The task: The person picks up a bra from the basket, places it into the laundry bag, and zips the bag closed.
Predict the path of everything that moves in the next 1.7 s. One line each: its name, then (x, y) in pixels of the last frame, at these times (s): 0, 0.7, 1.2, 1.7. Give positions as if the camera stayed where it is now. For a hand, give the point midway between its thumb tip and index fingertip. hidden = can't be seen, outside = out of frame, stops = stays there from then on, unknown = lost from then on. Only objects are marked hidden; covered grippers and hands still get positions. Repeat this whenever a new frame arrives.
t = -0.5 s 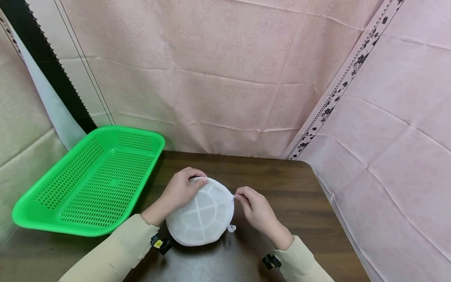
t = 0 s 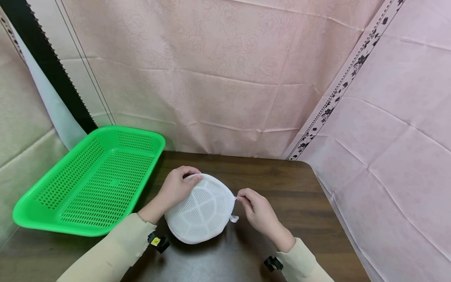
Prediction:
left hand: (200, 177) (196, 176) (190, 173) (189, 170)

